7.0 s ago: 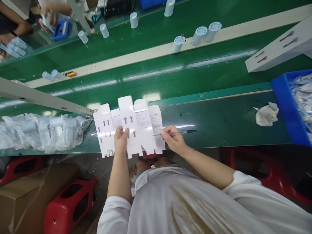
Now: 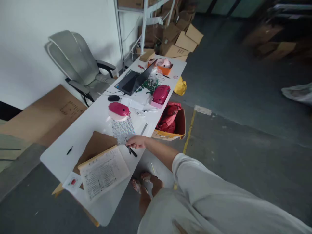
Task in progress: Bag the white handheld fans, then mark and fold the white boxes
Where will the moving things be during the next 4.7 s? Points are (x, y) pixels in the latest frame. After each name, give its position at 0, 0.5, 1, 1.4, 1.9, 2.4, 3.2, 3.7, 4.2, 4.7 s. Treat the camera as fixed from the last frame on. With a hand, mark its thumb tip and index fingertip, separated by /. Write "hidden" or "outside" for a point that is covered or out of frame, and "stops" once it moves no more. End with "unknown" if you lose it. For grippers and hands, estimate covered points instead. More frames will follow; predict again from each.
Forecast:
white pen with clear cap: (149, 110) (149, 110) (149, 110) (149, 110) (149, 110) (151, 110) (151, 127) (141, 126) (154, 118) (155, 102)
right hand: (127, 146)/(130, 147) (148, 120)/(147, 119) (155, 114)/(152, 114) (150, 113)/(152, 115) (152, 120)/(153, 121) (156, 113)/(150, 113) (158, 120)/(151, 120) (151, 120)/(147, 120) (151, 112)/(153, 119) (154, 101)/(153, 105)

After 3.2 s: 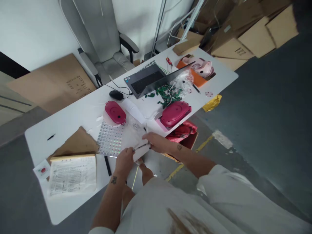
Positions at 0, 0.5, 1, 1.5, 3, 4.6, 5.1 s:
white pen with clear cap: (140, 147) (128, 143) (141, 149) (154, 127) (97, 183) hidden hidden
left hand: (132, 152)/(133, 151) (129, 154)/(129, 155) (140, 164)/(140, 174) (123, 174)/(129, 179) (97, 226)/(102, 214) unknown
right hand: (151, 145)/(143, 141) (145, 138)/(142, 135) (135, 147)/(137, 152) (149, 130)/(149, 132) (85, 195)/(93, 188) unknown

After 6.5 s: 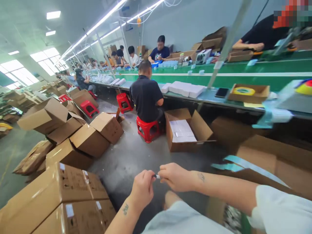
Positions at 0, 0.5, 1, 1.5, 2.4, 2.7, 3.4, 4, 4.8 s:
white pen with clear cap: (157, 176) (119, 109) (122, 87) (126, 79) (124, 82) (125, 82) (123, 81) (122, 83) (123, 78)
left hand: (150, 178)/(156, 178) (117, 107)/(119, 108) (98, 106)/(98, 108) (114, 94)/(113, 96) (121, 86)/(121, 86) (121, 85)/(121, 86) (121, 84)/(121, 85) (121, 84)/(121, 85) (118, 81)/(119, 83)
right hand: (163, 179)/(165, 181) (121, 111)/(122, 112) (119, 86)/(121, 88) (125, 77)/(126, 80) (123, 81)/(124, 82) (124, 82)/(124, 82) (122, 81)/(122, 82) (121, 83)/(121, 83) (123, 78)/(123, 79)

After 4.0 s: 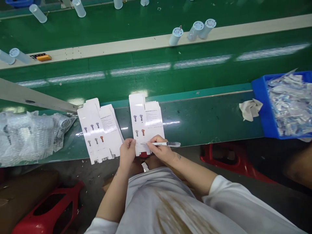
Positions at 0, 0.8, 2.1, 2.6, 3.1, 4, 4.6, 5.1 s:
white pen with clear cap: (163, 144) (192, 135) (175, 136) (159, 145) (178, 117) (175, 120) (160, 146) (161, 133)
flat white printed box: (147, 125) (142, 125) (98, 131) (98, 131) hidden hidden hidden hidden
flat white printed box: hidden hidden (146, 124) (146, 124) (98, 129) (100, 130) (100, 130) hidden
flat white printed box: hidden hidden hidden hidden (147, 124) (147, 124) (147, 124) (99, 126)
left hand: (134, 140)/(135, 143) (126, 146)/(123, 143) (138, 147)/(136, 146) (136, 145)/(137, 147) (91, 150)/(91, 151) (140, 145)/(136, 144) (137, 145)/(139, 147) (94, 150)/(95, 150)
right hand: (147, 143)/(152, 145) (176, 129)/(175, 132) (156, 135)/(158, 136) (146, 144)/(148, 145) (160, 115)/(164, 117) (157, 120)/(159, 121) (146, 145)/(149, 146) unknown

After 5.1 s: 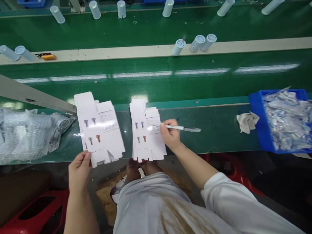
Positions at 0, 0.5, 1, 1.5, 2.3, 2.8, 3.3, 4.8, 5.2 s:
white pen with clear cap: (160, 140) (162, 128) (171, 147) (161, 152) (163, 128) (173, 144) (161, 150) (162, 150) (169, 127)
left hand: (91, 153)/(92, 153) (139, 154)/(134, 150) (137, 153)/(135, 148) (138, 152)/(137, 149) (87, 157)/(81, 158) (137, 152)/(135, 150) (138, 153)/(136, 151) (140, 154)/(137, 150) unknown

